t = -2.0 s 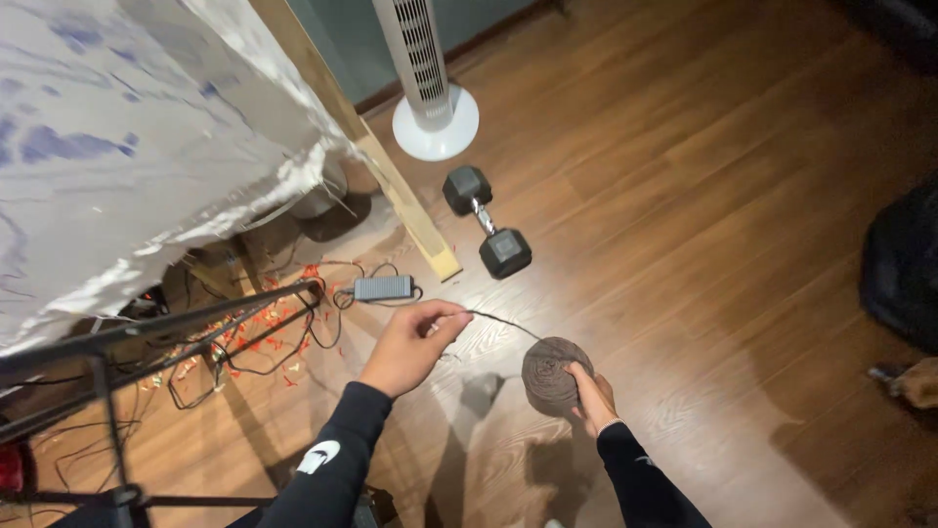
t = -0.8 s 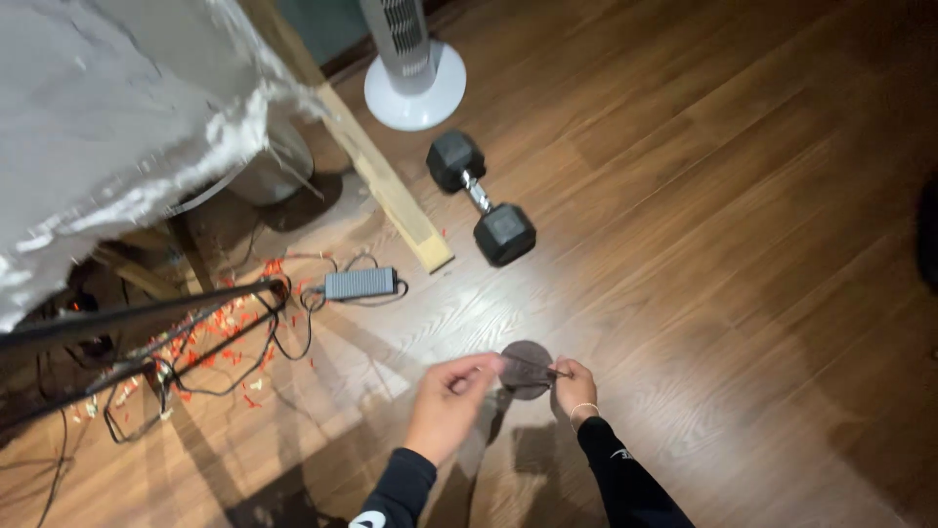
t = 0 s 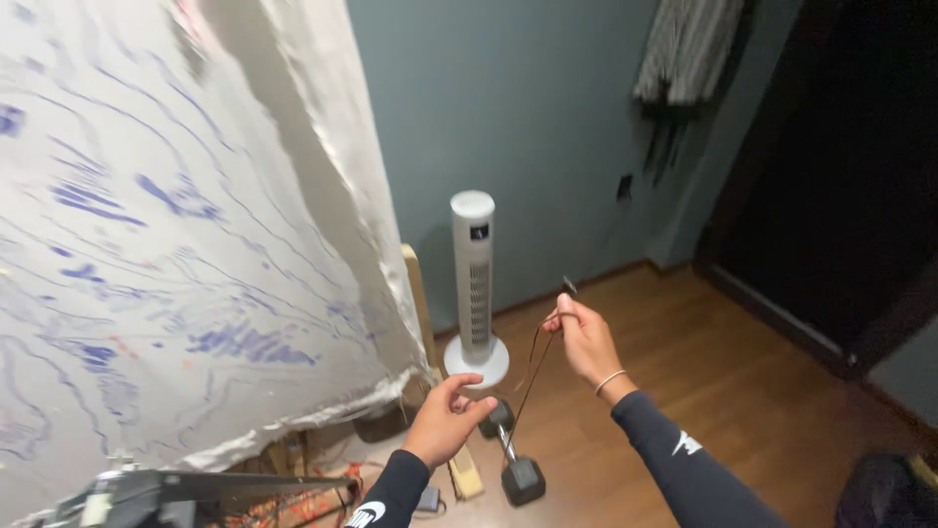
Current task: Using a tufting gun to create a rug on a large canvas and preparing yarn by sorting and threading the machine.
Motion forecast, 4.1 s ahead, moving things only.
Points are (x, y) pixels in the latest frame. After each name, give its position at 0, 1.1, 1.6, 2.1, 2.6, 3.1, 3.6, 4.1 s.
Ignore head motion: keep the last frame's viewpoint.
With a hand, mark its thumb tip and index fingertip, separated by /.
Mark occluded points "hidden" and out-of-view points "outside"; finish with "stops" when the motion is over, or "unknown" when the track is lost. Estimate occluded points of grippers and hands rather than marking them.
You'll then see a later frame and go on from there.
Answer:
brown yarn strand: (539, 349) (451, 282) (544, 329) (517, 313) (517, 307) (432, 276) (484, 262) (420, 240)
left hand: (493, 401)/(483, 379) (387, 253)/(395, 262) (384, 266)/(352, 266) (485, 299)/(487, 296) (501, 311)/(497, 305) (87, 147)/(95, 159) (454, 287)/(457, 240) (324, 233)/(329, 227)
right hand: (562, 298)/(551, 325) (492, 320)/(528, 345) (590, 276)/(617, 321) (538, 281)/(567, 325) (524, 297)/(554, 337) (701, 331)/(742, 366) (505, 235)/(519, 253) (503, 271)/(537, 298)

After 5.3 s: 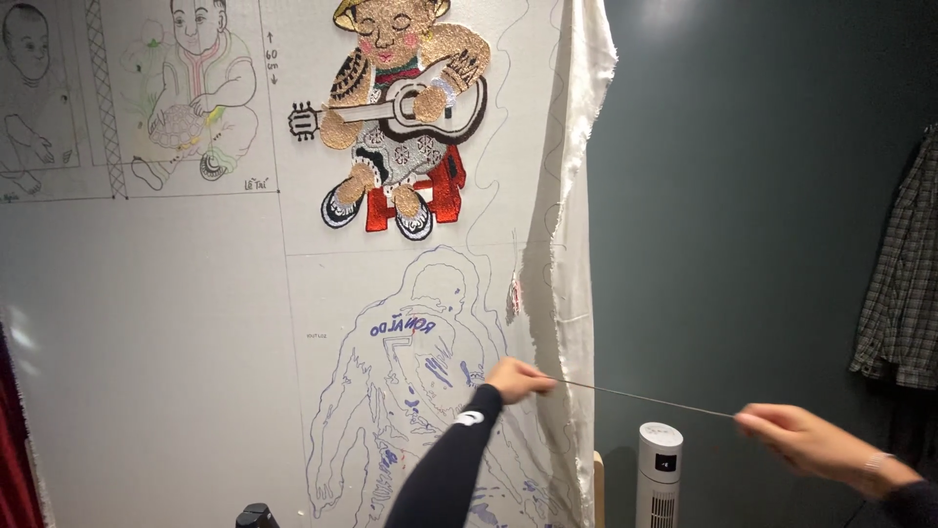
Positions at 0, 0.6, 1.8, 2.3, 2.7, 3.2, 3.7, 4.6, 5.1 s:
brown yarn strand: (645, 399) (670, 439) (625, 422) (642, 405) (619, 392) (581, 410) (562, 446) (507, 436) (501, 450)
left hand: (552, 383)/(551, 386) (663, 444)/(659, 432) (619, 419)/(632, 415) (557, 395)/(560, 394) (604, 388)/(607, 386) (543, 394)/(544, 392) (562, 457)/(573, 459) (465, 455)/(478, 463) (498, 463)/(519, 445)
right hand: (745, 419)/(750, 438) (668, 418)/(671, 440) (628, 427)/(620, 437) (728, 401)/(734, 395) (637, 393)/(625, 414) (623, 405)/(615, 422) (566, 423)/(555, 433) (548, 419)/(544, 419) (508, 438)/(504, 439)

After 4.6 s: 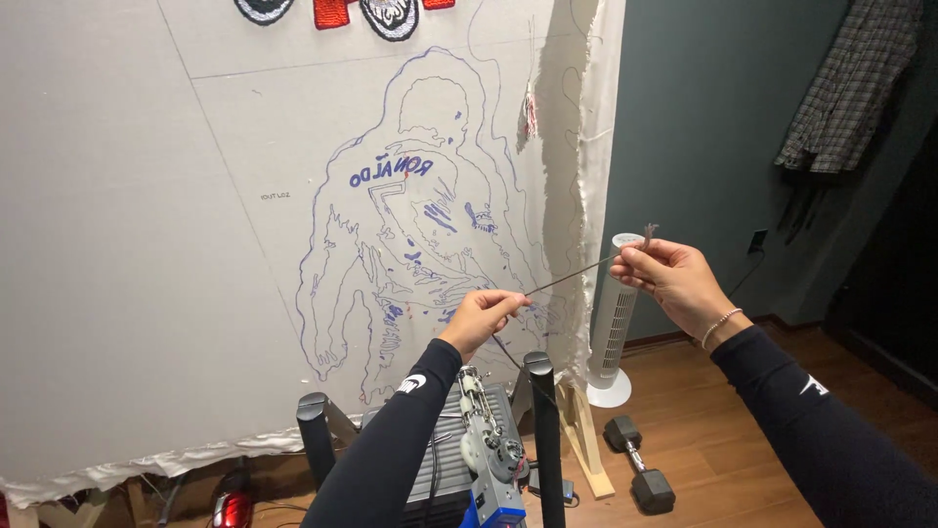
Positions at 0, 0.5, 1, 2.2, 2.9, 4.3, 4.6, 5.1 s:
brown yarn strand: (572, 274) (580, 291) (609, 293) (601, 303) (594, 283) hidden hidden hidden
black and gray step ladder: (437, 455) (437, 455) (437, 455) (437, 455) (437, 455) (437, 455) (437, 455) (386, 465)
left hand: (520, 300)/(530, 304) (581, 305)/(589, 281) (593, 294)/(595, 298) (598, 303)/(596, 308) (577, 289)/(576, 293) (375, 346)/(367, 345) (336, 378)/(295, 384) (353, 432)/(328, 393)
right hand: (632, 251)/(619, 251) (596, 279)/(583, 280) (635, 285)/(623, 291) (614, 316)/(605, 287) (613, 279)/(609, 297) (579, 300)/(574, 313) (538, 327)/(554, 347) (549, 361)/(556, 370)

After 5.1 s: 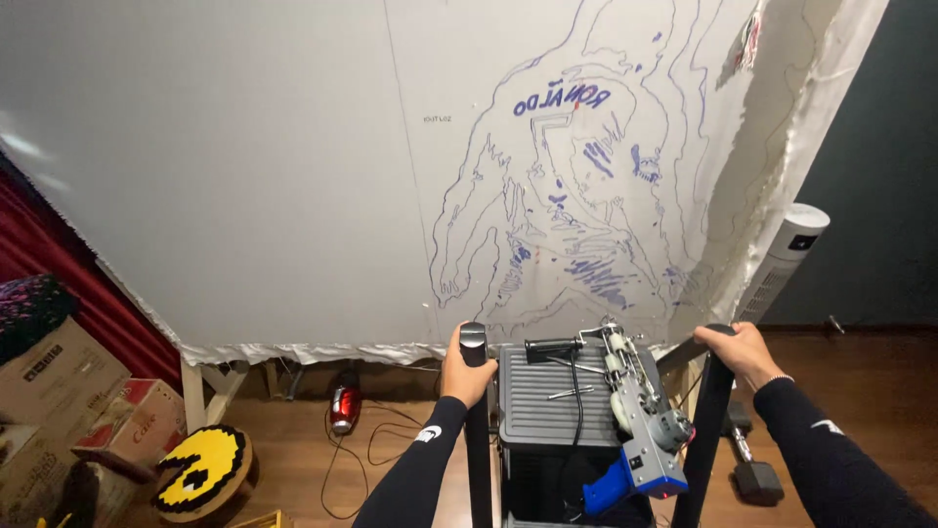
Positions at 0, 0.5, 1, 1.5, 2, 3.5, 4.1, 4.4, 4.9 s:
brown yarn strand: hidden hidden hidden hidden hidden (585, 203) (582, 178) (582, 169) (577, 164)
black and gray step ladder: (564, 403) (553, 399) (531, 398) (505, 396) (500, 396) (549, 324) stops
left hand: (490, 361)/(469, 321) (478, 353)/(454, 322) (446, 354)/(428, 325) (421, 357)/(409, 335) (416, 361)/(404, 339) (580, 209)/(581, 211) (576, 175)/(578, 182) (574, 169)/(576, 175) (569, 168)/(576, 173)
right hand: (696, 331)/(701, 342) (678, 323)/(686, 329) (637, 319)/(661, 314) (610, 320)/(640, 315) (605, 322)/(635, 316) (593, 200)/(592, 212) (590, 171)/(585, 155) (590, 163)/(588, 176) (588, 151)/(581, 164)

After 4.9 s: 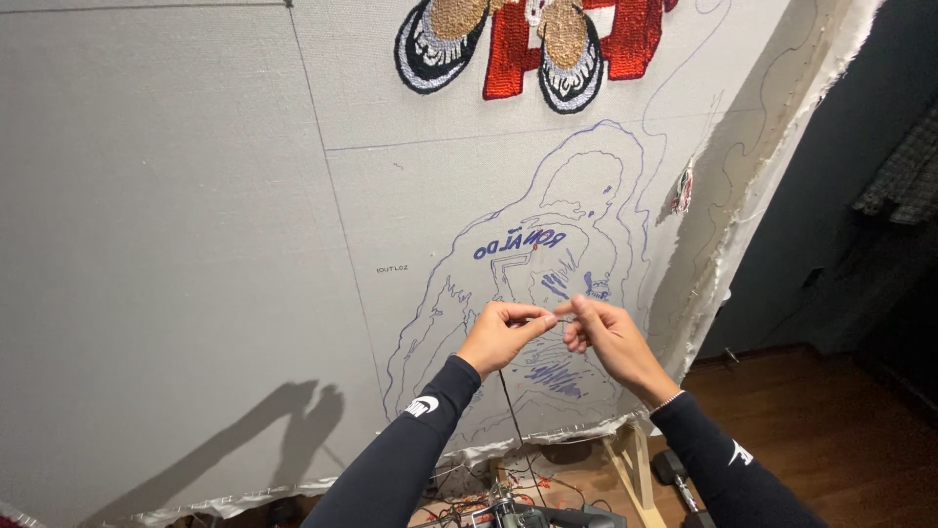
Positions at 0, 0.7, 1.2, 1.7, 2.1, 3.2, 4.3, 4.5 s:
brown yarn strand: (558, 318) (563, 324) (564, 315) (562, 322) (576, 403) hidden (607, 416) (616, 443)
tufting gun with blue handle: (506, 513) (506, 513) (506, 513) (506, 513) (506, 513) outside (506, 386) (457, 401)
left hand: (550, 323)/(554, 322) (555, 330)/(560, 328) (558, 319)/(565, 327) (557, 317)/(569, 319) (524, 397)/(525, 388) outside/(449, 518) (471, 371)/(473, 380) (470, 357)/(473, 365)
right hand: (572, 309)/(563, 319) (567, 317)/(573, 344) (572, 315)/(565, 321) (576, 316)/(561, 298) (585, 365)/(575, 354) outside (615, 399)/(600, 409) (618, 395)/(607, 386)

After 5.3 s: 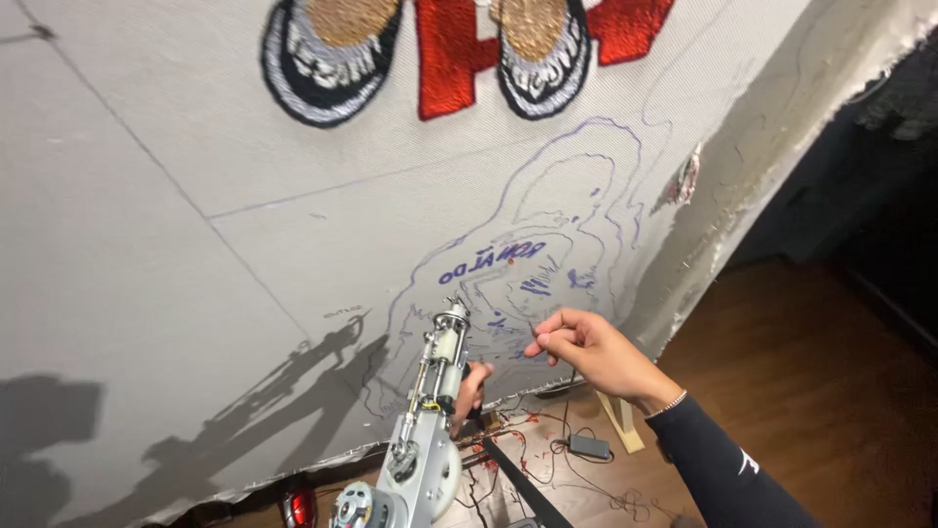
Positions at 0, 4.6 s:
tufting gun with blue handle: (418, 447) (413, 376)
left hand: (422, 375)/(428, 381) (449, 350)/(452, 349)
right hand: (545, 339)/(539, 340) (611, 208)/(609, 208)

